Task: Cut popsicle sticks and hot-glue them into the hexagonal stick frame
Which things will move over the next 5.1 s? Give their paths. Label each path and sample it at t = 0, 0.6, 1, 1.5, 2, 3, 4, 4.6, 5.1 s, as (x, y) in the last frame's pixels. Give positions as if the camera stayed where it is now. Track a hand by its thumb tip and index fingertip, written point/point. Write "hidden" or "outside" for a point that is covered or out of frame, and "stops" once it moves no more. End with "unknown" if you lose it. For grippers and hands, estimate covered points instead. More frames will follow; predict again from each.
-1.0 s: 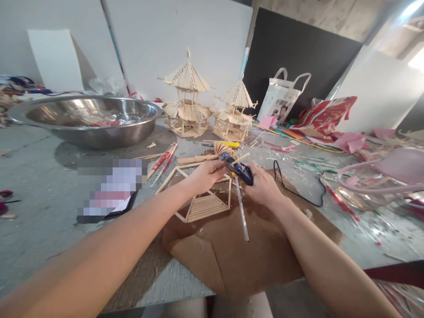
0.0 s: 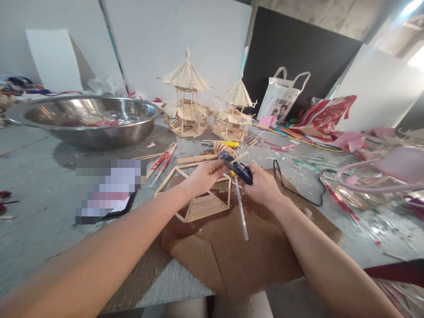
blue-handled cutting pliers: (239, 169) (239, 169) (238, 169) (241, 169) (239, 171) (259, 161) (281, 175) stops
short wooden stick: (238, 158) (236, 156) (236, 157) (238, 159) (235, 163) (229, 160) (234, 172) (230, 177) (225, 177)
yellow hot glue gun: (233, 173) (233, 173) (233, 173) (236, 174) (239, 168) stops
left hand: (230, 167)/(236, 171) (228, 167)/(231, 170) (227, 169)/(230, 171) (231, 169)/(230, 177) (224, 173)/(224, 170) (226, 170)/(222, 181) (224, 176)/(223, 183) (227, 180)/(226, 183) (221, 177)/(218, 184)
right hand: (245, 182)/(244, 173) (243, 182)/(245, 179) (242, 182)/(240, 169) (244, 184)/(238, 165) (244, 186)/(238, 163) (256, 169)/(267, 156) (245, 171)/(241, 161) (233, 180)/(235, 180) (241, 174)/(243, 179)

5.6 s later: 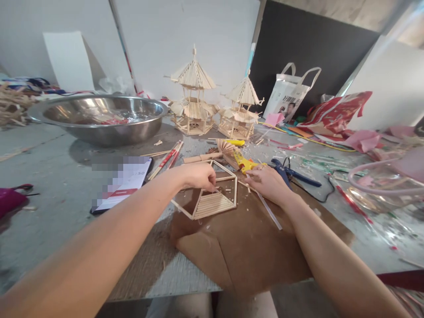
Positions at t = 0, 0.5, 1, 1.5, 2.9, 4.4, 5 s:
blue-handled cutting pliers: (288, 173) (288, 173) (288, 173) (288, 173) (284, 174) (251, 170) (250, 170)
short wooden stick: (216, 190) (214, 191) (214, 192) (213, 191) (222, 173) (230, 166) (230, 166)
left hand: (214, 191)/(212, 190) (215, 193)/(210, 195) (213, 195)/(212, 193) (212, 194)/(212, 194) (221, 177)/(222, 177) (237, 171)/(241, 169) (235, 172)/(238, 176)
right hand: (246, 179)/(244, 176) (246, 180)/(245, 177) (245, 180)/(245, 177) (250, 175)/(248, 174) (278, 180)/(287, 175) (248, 180)/(248, 165) (249, 179)/(250, 168)

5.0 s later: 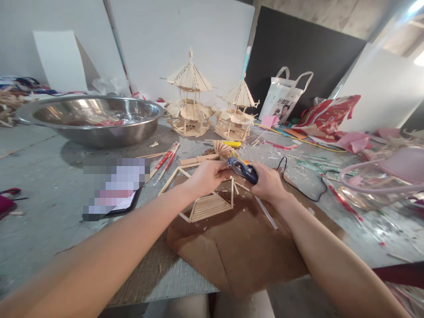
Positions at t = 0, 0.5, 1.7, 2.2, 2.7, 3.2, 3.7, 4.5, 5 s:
short wooden stick: (227, 168) (227, 168) (209, 194) (209, 195) (209, 196) (210, 192) (228, 167) stops
left hand: (232, 173)/(235, 178) (232, 174)/(233, 178) (210, 195)/(210, 197) (209, 196)/(209, 197) (209, 196)/(209, 197) (211, 191)/(210, 192) (231, 173)/(228, 175) (233, 175)/(236, 174) (232, 174)/(237, 175)

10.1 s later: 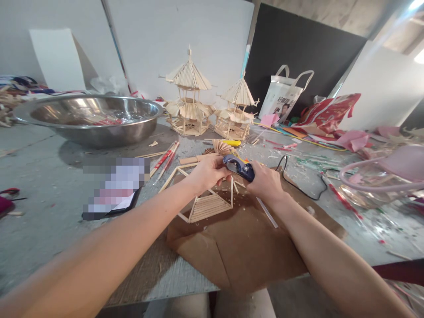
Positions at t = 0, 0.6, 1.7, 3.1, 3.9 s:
blue-handled cutting pliers: (243, 170) (242, 169) (245, 177) (253, 160) (250, 163)
left hand: (237, 170)/(237, 169) (235, 171)/(233, 173) (235, 174)/(232, 171) (229, 190)/(224, 193) (230, 195)/(225, 194)
right hand: (243, 177)/(248, 169) (244, 179)/(246, 171) (242, 185)/(239, 174) (253, 167)/(258, 144) (251, 171)/(255, 147)

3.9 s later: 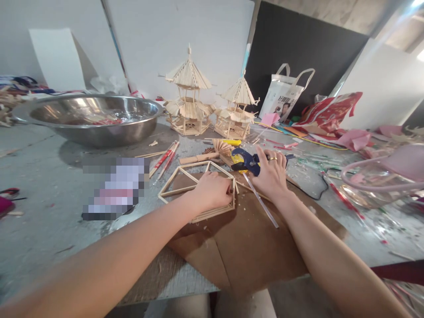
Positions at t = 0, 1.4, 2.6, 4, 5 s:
blue-handled cutting pliers: (250, 163) (252, 163) (248, 167) (247, 168) (245, 170)
left hand: (230, 195)/(225, 194) (230, 177)/(229, 179) (238, 173)/(229, 171) (234, 173)/(235, 174) (237, 178)/(233, 180)
right hand: (251, 170)/(256, 146) (248, 172)/(254, 149) (245, 177)/(246, 157) (246, 178)/(246, 160) (247, 179)/(246, 163)

